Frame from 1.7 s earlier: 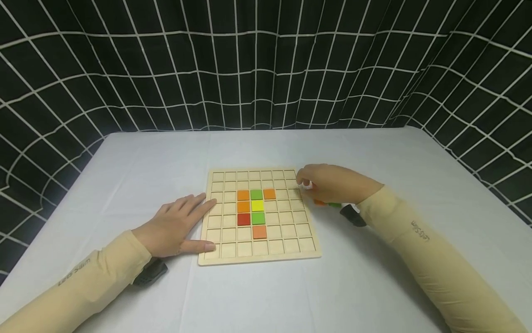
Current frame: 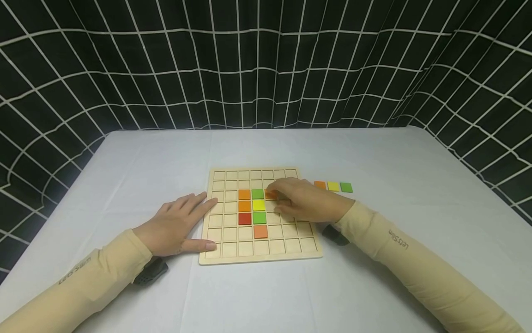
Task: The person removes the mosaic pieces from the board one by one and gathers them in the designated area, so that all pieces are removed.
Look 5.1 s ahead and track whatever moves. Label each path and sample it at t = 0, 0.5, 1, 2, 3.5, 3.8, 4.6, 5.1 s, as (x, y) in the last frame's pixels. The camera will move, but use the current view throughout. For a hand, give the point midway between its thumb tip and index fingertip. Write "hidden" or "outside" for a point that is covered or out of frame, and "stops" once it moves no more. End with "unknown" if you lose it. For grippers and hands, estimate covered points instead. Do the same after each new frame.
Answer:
orange square tile: (270, 194) (270, 194) (271, 193) (270, 193) (314, 197) (321, 202) (322, 212) (322, 215)
right hand: (277, 201) (275, 200) (274, 198) (272, 199) (317, 202) (330, 208) (332, 218) (333, 221)

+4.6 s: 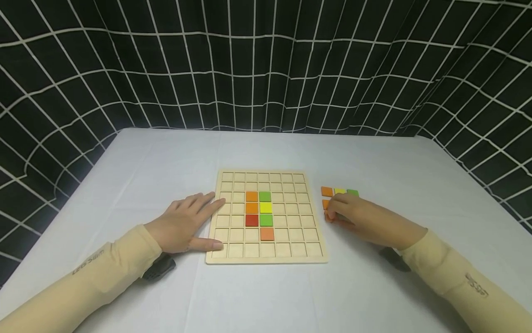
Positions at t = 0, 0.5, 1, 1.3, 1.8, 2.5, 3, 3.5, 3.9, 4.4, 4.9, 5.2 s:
right hand: (339, 223) (340, 227) (340, 226) (338, 225) (336, 223) (305, 230) (280, 235) (271, 238) (266, 239) (267, 241) stops

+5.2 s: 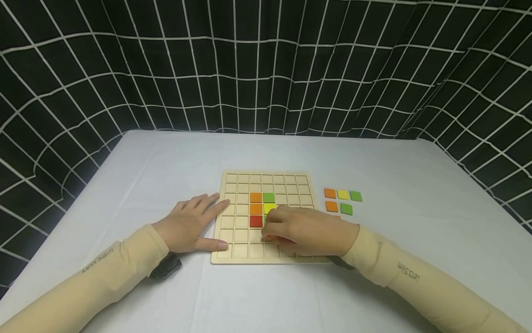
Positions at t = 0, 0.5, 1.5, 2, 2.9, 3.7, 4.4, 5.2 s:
salmon-orange square tile: (271, 238) (283, 232) (325, 212) (343, 206) (369, 193) (371, 196) (372, 198) hidden
right hand: (275, 241) (285, 237) (332, 218) (350, 212) (371, 198) (377, 201) (374, 199) (352, 205)

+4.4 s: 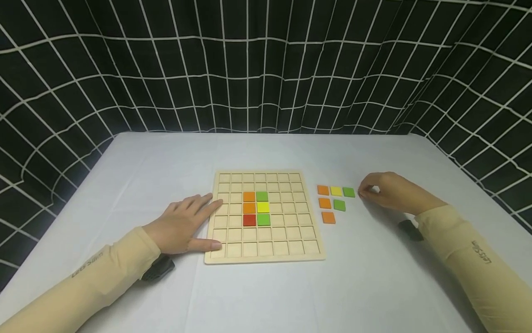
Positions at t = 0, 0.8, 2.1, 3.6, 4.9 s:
green square tile: (263, 219) (263, 219) (261, 220) (268, 220) (333, 233)
right hand: (366, 195) (344, 201) (266, 223) (275, 225) (339, 239)

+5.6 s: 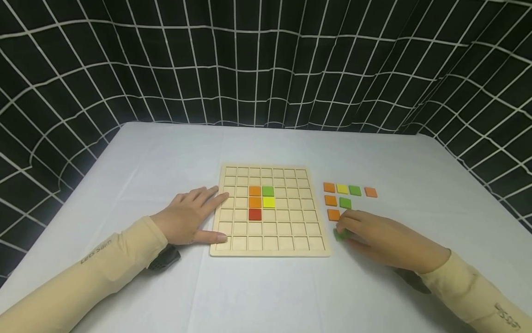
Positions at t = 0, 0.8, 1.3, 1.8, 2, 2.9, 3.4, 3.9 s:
yellow square tile: (269, 203) (269, 203) (269, 203) (266, 204) (266, 203) (270, 201) (273, 202) (284, 189)
right hand: (350, 240) (323, 226) (290, 214) (274, 206) (273, 204) (275, 208) (278, 207) (288, 197)

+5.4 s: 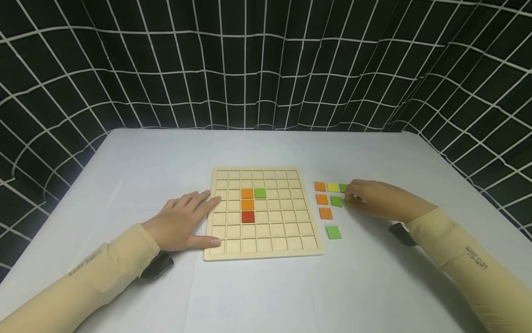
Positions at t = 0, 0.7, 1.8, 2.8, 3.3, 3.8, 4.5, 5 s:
green square tile: (260, 193) (260, 193) (260, 193) (257, 194) (257, 194) (260, 192) (284, 191) (334, 202)
right hand: (356, 207) (352, 203) (270, 196) (260, 198) (259, 197) (262, 196) (288, 196) (339, 208)

